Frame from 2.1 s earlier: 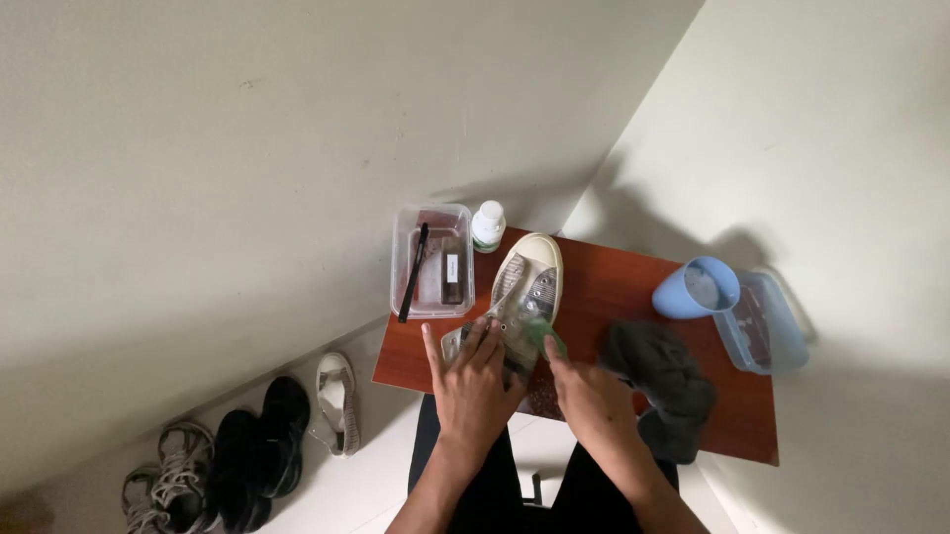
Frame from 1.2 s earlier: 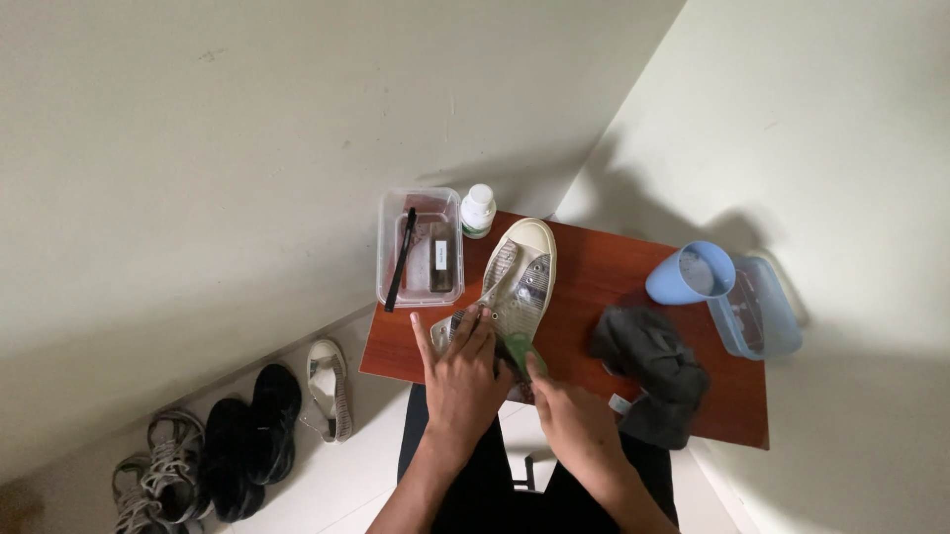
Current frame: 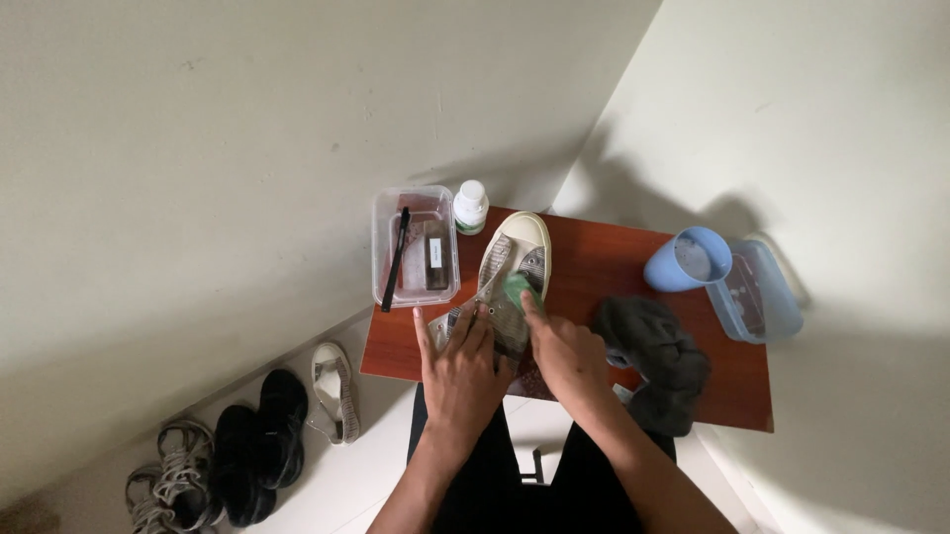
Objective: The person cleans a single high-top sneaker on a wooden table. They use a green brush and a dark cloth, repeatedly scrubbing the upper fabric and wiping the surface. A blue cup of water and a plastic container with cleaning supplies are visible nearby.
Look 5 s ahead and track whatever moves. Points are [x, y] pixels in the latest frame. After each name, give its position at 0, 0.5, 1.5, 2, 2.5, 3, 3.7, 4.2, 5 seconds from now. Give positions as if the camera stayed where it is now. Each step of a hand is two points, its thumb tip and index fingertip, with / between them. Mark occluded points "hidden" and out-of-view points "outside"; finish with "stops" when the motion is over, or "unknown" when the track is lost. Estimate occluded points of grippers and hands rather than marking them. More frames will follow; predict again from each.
green scrub brush: [524, 295] [532, 319] [624, 353] [760, 355] [808, 318] [743, 273] [719, 272] stops
dark gray cloth: [655, 360] [655, 360] [655, 360] [655, 360] [655, 360] [657, 351] [644, 356] [644, 362] [528, 316]
left hand: [502, 356]/[490, 320] [501, 355]/[488, 324] [561, 362]/[537, 338] [713, 387]/[714, 347] [756, 369]/[761, 329] [737, 349]/[734, 317] [690, 366]/[686, 337] [671, 366]/[680, 360] [522, 331]/[528, 301]
right hand: [539, 330]/[522, 290] [541, 353]/[530, 324] [633, 392]/[635, 348] [768, 390]/[760, 354] [814, 345]/[818, 316] [762, 299]/[756, 281] [772, 275]/[758, 276] [689, 383]/[687, 356] [565, 308]/[565, 271]

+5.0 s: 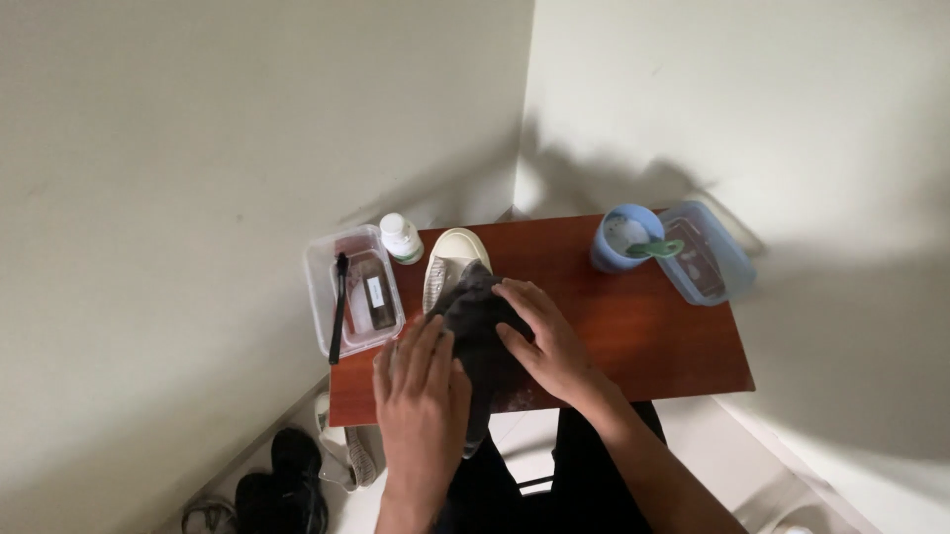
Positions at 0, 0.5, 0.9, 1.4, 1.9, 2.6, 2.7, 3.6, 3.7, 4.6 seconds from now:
dark gray cloth: [475, 338] [469, 317] [464, 325] [471, 320] [466, 318] [463, 319] [463, 318] [538, 333] [540, 341] [648, 384]
left hand: [452, 363]/[451, 332] [463, 356]/[457, 334] [485, 379]/[464, 337] [480, 382]/[465, 344] [494, 379]/[463, 335] [484, 385]/[454, 347] [474, 374]/[455, 351] [549, 376]/[540, 360] [543, 390]/[533, 368] [671, 426]/[667, 433]
right hand: [498, 326]/[492, 289] [466, 347]/[453, 317] [480, 351]/[464, 321] [476, 366]/[459, 341] [456, 352]/[446, 311] [470, 356]/[465, 311] [468, 356]/[463, 316] [547, 349]/[548, 314] [536, 362]/[531, 332] [713, 404]/[685, 394]

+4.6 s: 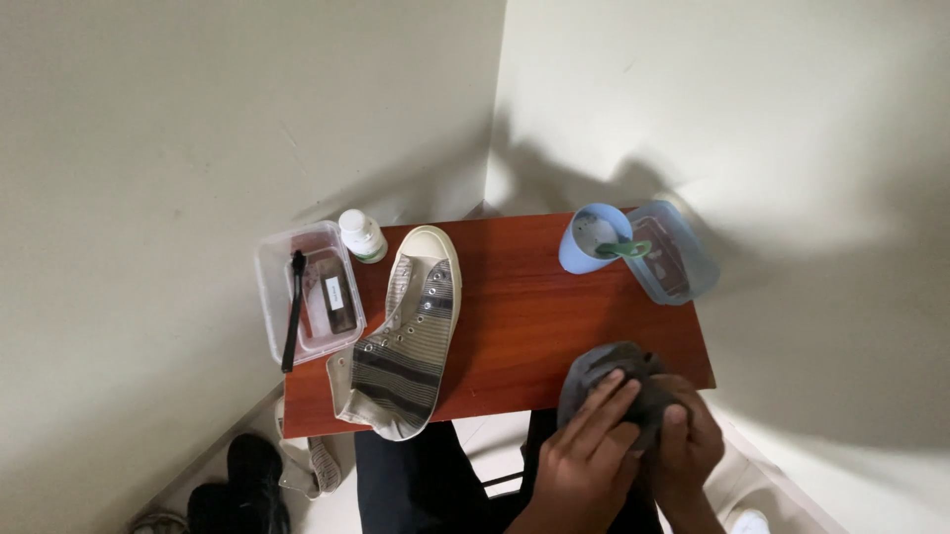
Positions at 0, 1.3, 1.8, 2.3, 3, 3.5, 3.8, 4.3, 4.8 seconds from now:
green scrub brush: [622, 249] [638, 254] [628, 244] [628, 238] [627, 241] [624, 243] [626, 243] [683, 251] [671, 274]
dark gray cloth: [615, 389] [612, 347] stops
left hand: [637, 434]/[633, 440] [591, 305]/[597, 269] [592, 303]/[595, 267] [592, 304]/[595, 266] [592, 305]/[596, 266] [596, 311]/[598, 266] [603, 307]/[602, 261] [662, 318]/[672, 294] [655, 322]/[667, 294]
right hand: [678, 407]/[651, 396] [678, 276]/[683, 268] [657, 276]/[659, 252] [654, 275]/[653, 262] [648, 278]/[649, 276] [641, 283]/[640, 269] [644, 284]/[641, 265] [701, 282]/[701, 260] [710, 289]/[690, 286]

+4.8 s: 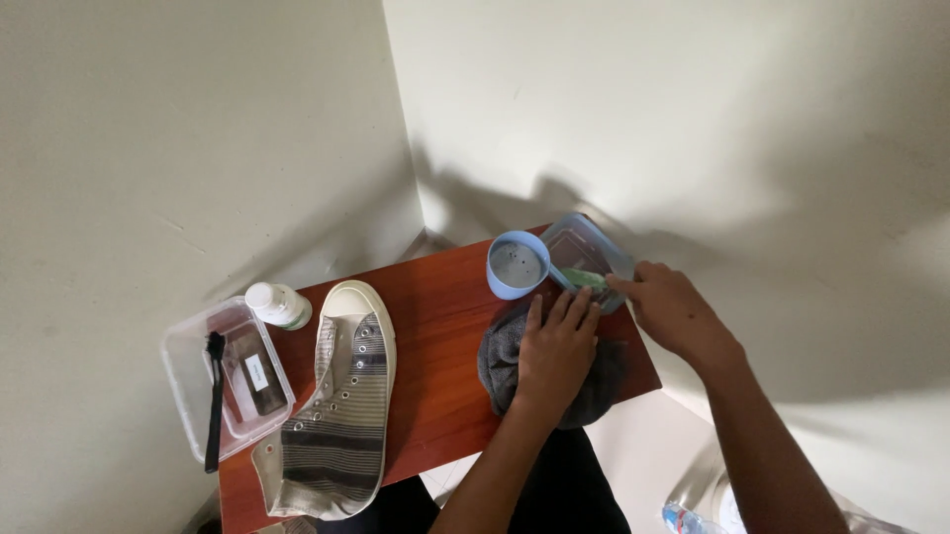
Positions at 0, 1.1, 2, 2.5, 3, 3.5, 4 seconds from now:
green scrub brush: [597, 283] [627, 280] [399, 346] [397, 347] [389, 350] [408, 357] [401, 346]
striped high-top sneaker: [340, 405] [340, 405] [354, 385] stops
left hand: [591, 334]/[596, 305] [591, 340]/[592, 309] [411, 428]/[384, 395] [411, 434]/[396, 392] stops
right hand: [636, 293]/[618, 291] [652, 294]/[660, 313] [453, 387]/[410, 347] [447, 383]/[403, 348] [436, 383]/[389, 356] [453, 401]/[415, 363] [437, 384]/[405, 351]

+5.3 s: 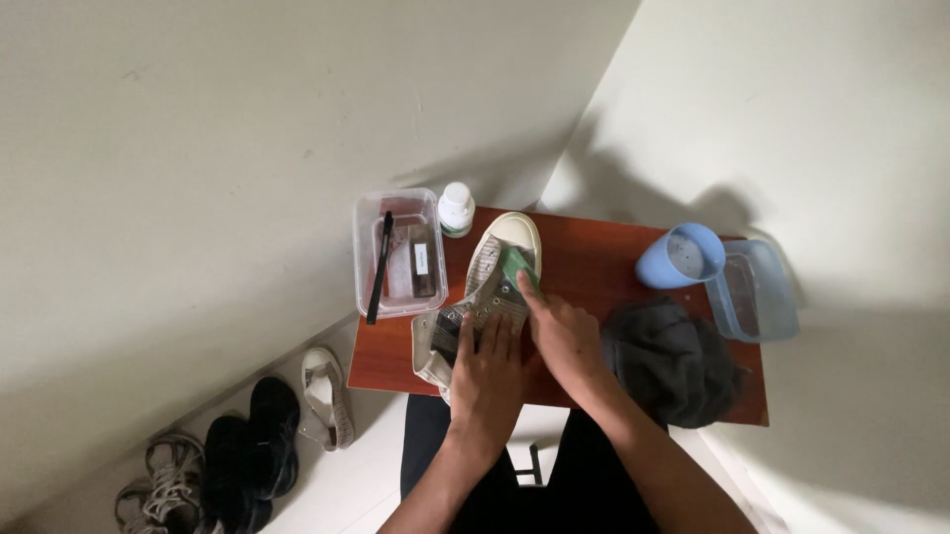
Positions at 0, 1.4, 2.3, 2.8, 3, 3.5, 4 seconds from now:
green scrub brush: [521, 273] [532, 314] [531, 298] [515, 286] [533, 321] [540, 325] [545, 302]
right hand: [540, 315]/[519, 273] [558, 370]/[535, 318] [546, 340]/[532, 299] [530, 324]/[508, 284] [553, 368]/[536, 325] [557, 374]/[544, 326] [552, 342]/[548, 303]

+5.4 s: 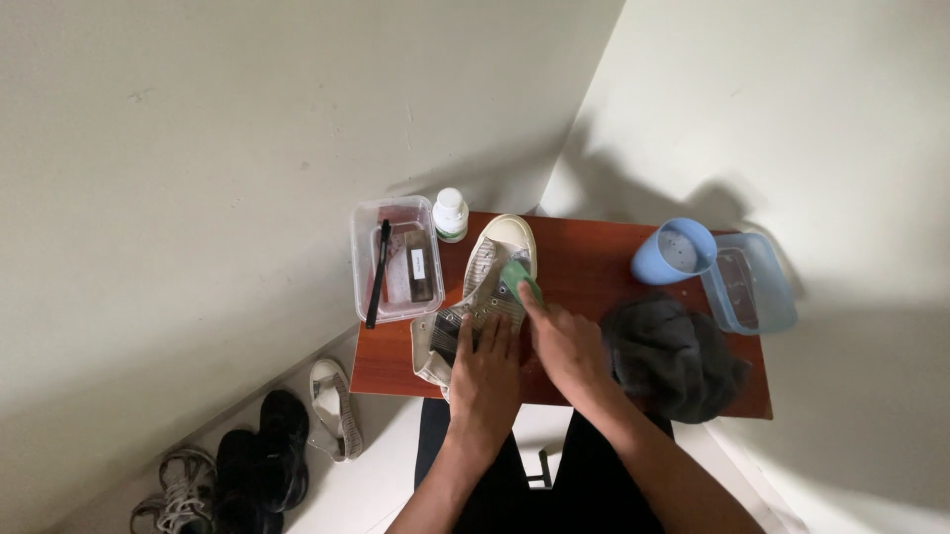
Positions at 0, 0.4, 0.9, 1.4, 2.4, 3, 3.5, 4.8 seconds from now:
green scrub brush: [521, 283] [545, 319] [537, 315] [536, 309] [553, 286] [549, 313] [545, 340] [549, 319]
striped high-top sneaker: [485, 304] [504, 317] stops
left hand: [519, 365]/[516, 327] [527, 373]/[534, 343] [521, 378]/[529, 344] [526, 375]/[531, 345] [530, 380]/[525, 345] [528, 375]/[527, 348] [536, 370]/[530, 344] [532, 383]/[525, 347]
right hand: [545, 324]/[521, 283] [564, 365]/[545, 320] [559, 364]/[538, 318] [551, 349]/[534, 308] [558, 320]/[554, 284] [561, 352]/[552, 313] [561, 382]/[550, 344] [558, 356]/[550, 320]

